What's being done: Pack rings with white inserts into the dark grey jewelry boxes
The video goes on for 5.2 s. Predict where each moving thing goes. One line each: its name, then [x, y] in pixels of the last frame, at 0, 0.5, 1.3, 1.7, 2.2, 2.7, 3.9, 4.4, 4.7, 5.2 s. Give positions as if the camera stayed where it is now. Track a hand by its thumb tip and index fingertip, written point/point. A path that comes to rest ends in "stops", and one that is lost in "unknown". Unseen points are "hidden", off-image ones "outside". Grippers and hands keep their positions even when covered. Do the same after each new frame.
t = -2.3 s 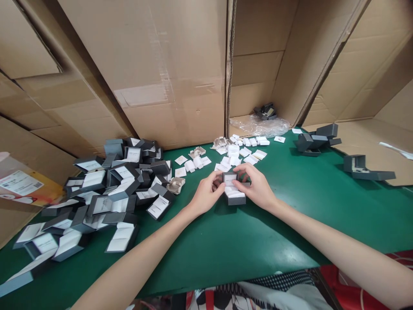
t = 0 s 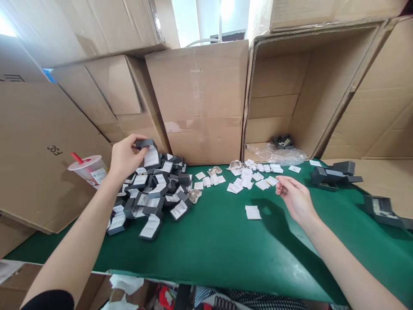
dark grey jewelry box: [148, 153] [161, 159] stops
dark grey jewelry box: [323, 175] [323, 175] [323, 175] [306, 173] [290, 170] [300, 163] [259, 184] [253, 183] stops
flat white lid insert: [253, 212] [253, 212] [253, 212] [253, 212] [253, 212] [253, 212] [249, 214] [244, 210] [245, 207] [244, 202]
bunch of white inserts: [213, 180] [213, 180] [231, 189] [231, 192] [230, 195] [223, 188] [217, 185] stops
left hand: [150, 147]/[148, 142] [199, 176]/[203, 167] [236, 209]/[247, 199] [230, 199]/[240, 191] [233, 202]/[235, 187] [226, 192]/[228, 180] [243, 219]/[244, 219] [242, 216]/[245, 211] [238, 209]/[242, 213] [235, 203]/[241, 200]
right hand: [279, 178]/[277, 178] [260, 190]/[259, 190] [308, 174]/[313, 163] [312, 179]/[312, 172] [292, 182]/[290, 181] [308, 172]/[308, 169] [265, 196]/[263, 196] [256, 200]/[250, 201] [253, 204]/[244, 202] [251, 202]/[247, 202]

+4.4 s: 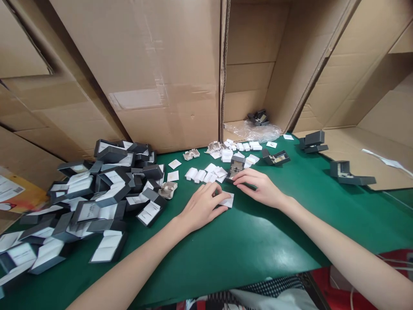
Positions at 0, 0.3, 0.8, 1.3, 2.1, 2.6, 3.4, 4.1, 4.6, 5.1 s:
dark grey jewelry box: [236, 168] [236, 167] [236, 167] [236, 167] [236, 167] [236, 167] [227, 181] [231, 180] stops
flat white lid insert: [228, 200] [229, 196] [228, 191] [257, 170] [262, 193] [257, 198] [237, 198] [239, 182] [238, 179] [243, 171]
left hand: [226, 207]/[229, 200] [222, 200]/[226, 203] [218, 193]/[223, 189] [229, 213]/[235, 196] [232, 213]/[237, 194] [232, 213]/[237, 194] [224, 207]/[230, 192] [224, 205]/[232, 193] stops
right hand: [241, 186]/[234, 188] [236, 190]/[227, 190] [236, 189]/[231, 190] [259, 165]/[257, 163] [257, 193]/[259, 190] [252, 194]/[257, 193] [238, 192]/[242, 194] [243, 177]/[244, 174] [243, 177]/[246, 175] [246, 176]/[243, 172]

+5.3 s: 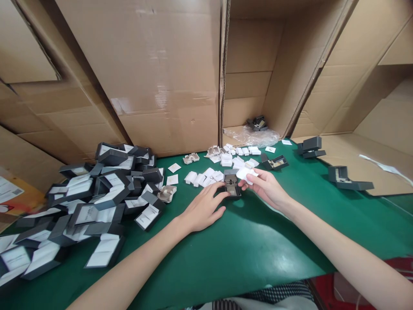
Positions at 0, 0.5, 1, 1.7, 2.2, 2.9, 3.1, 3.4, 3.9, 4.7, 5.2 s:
dark grey jewelry box: [232, 184] [231, 183] [232, 184] [228, 187] [223, 191] [219, 195] [220, 196] [219, 198] [220, 195] stops
flat white lid insert: [245, 174] [244, 178] [232, 183] [226, 185] [222, 190] [219, 192] [218, 193] [217, 194] hidden hidden hidden
left hand: [223, 208]/[232, 196] [223, 207]/[232, 196] [223, 207]/[234, 196] [219, 196]/[225, 200] [220, 190]/[217, 180] [220, 194]/[223, 187] [222, 199]/[225, 185] [219, 199]/[225, 190] [219, 202]/[223, 190] [220, 201]/[225, 189] [216, 190]/[220, 191]
right hand: [247, 176]/[243, 175] [245, 184]/[247, 184] [237, 185]/[235, 186] [231, 187]/[229, 188] [229, 191]/[225, 193] [225, 201]/[227, 205] [226, 201]/[227, 207] [227, 200]/[223, 202] [225, 195]/[225, 197] [229, 197]/[229, 199] [226, 196]/[225, 195]

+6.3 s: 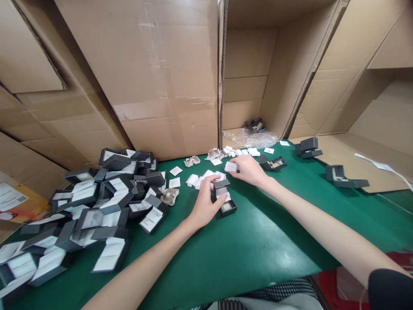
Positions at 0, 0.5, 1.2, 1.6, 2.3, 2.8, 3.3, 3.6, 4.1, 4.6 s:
white slotted ring insert: [231, 167] [234, 171] [218, 180] [209, 174] [218, 184] [225, 189] [235, 192] [234, 193] [229, 195] [229, 198]
white slotted ring insert: hidden hidden [234, 187] [241, 176] hidden hidden hidden hidden hidden hidden
left hand: [223, 193]/[222, 179] [215, 187]/[212, 176] [220, 190]/[216, 176] [210, 184]/[205, 169] [214, 182]/[214, 171] [218, 184]/[220, 187] [232, 210]/[219, 174] [230, 210]/[224, 177] [235, 209]/[217, 174] [229, 210]/[220, 174]
right hand: [231, 172]/[231, 164] [236, 178]/[234, 166] [222, 190]/[223, 176] [235, 177]/[231, 172] [230, 192]/[225, 189] [227, 198]/[223, 185] [241, 199]/[233, 190] [239, 197]/[233, 192] [234, 199]/[227, 193] [233, 201]/[228, 197]

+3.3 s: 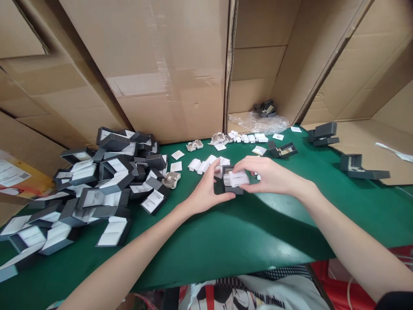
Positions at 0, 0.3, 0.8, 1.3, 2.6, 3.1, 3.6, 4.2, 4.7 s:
dark grey jewelry box: [232, 182] [234, 180] [226, 179] [228, 177] [221, 173] stops
white slotted ring insert: [237, 178] [237, 179] [231, 181] [231, 184] [224, 180] stops
left hand: [234, 196]/[222, 158] [231, 196]/[227, 162] [237, 195]/[219, 159] [231, 196]/[223, 159] [223, 191]/[217, 157] [226, 190]/[220, 162] stops
right hand: [243, 186]/[236, 176] [241, 184]/[235, 178] [236, 185]/[229, 178] [234, 187]/[230, 183] [233, 179]/[231, 181] [232, 176]/[233, 181] [231, 178]/[233, 182] [231, 176]/[236, 183] [229, 178]/[233, 181]

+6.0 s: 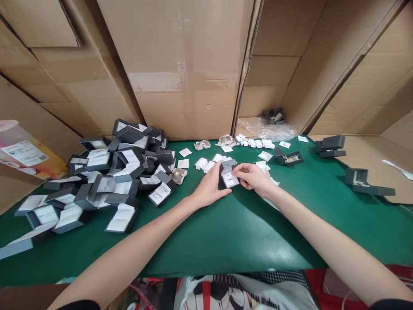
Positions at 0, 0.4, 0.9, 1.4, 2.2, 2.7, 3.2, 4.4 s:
dark grey jewelry box: [161, 191] [161, 191] [161, 191] [161, 191] [161, 191] [161, 191] [161, 191] [161, 175]
left hand: [231, 190]/[228, 165] [231, 190]/[228, 166] [231, 191]/[229, 165] [233, 194]/[230, 166] [231, 195]/[227, 161] [230, 187]/[234, 179] [220, 195]/[231, 185] [163, 184]/[161, 189]
right hand: [231, 172]/[236, 173] [231, 171]/[233, 176] [228, 176]/[225, 176] [229, 175]/[226, 179] [236, 173]/[234, 176] [236, 179]/[230, 179] [233, 181]/[230, 182] [233, 181]/[232, 182]

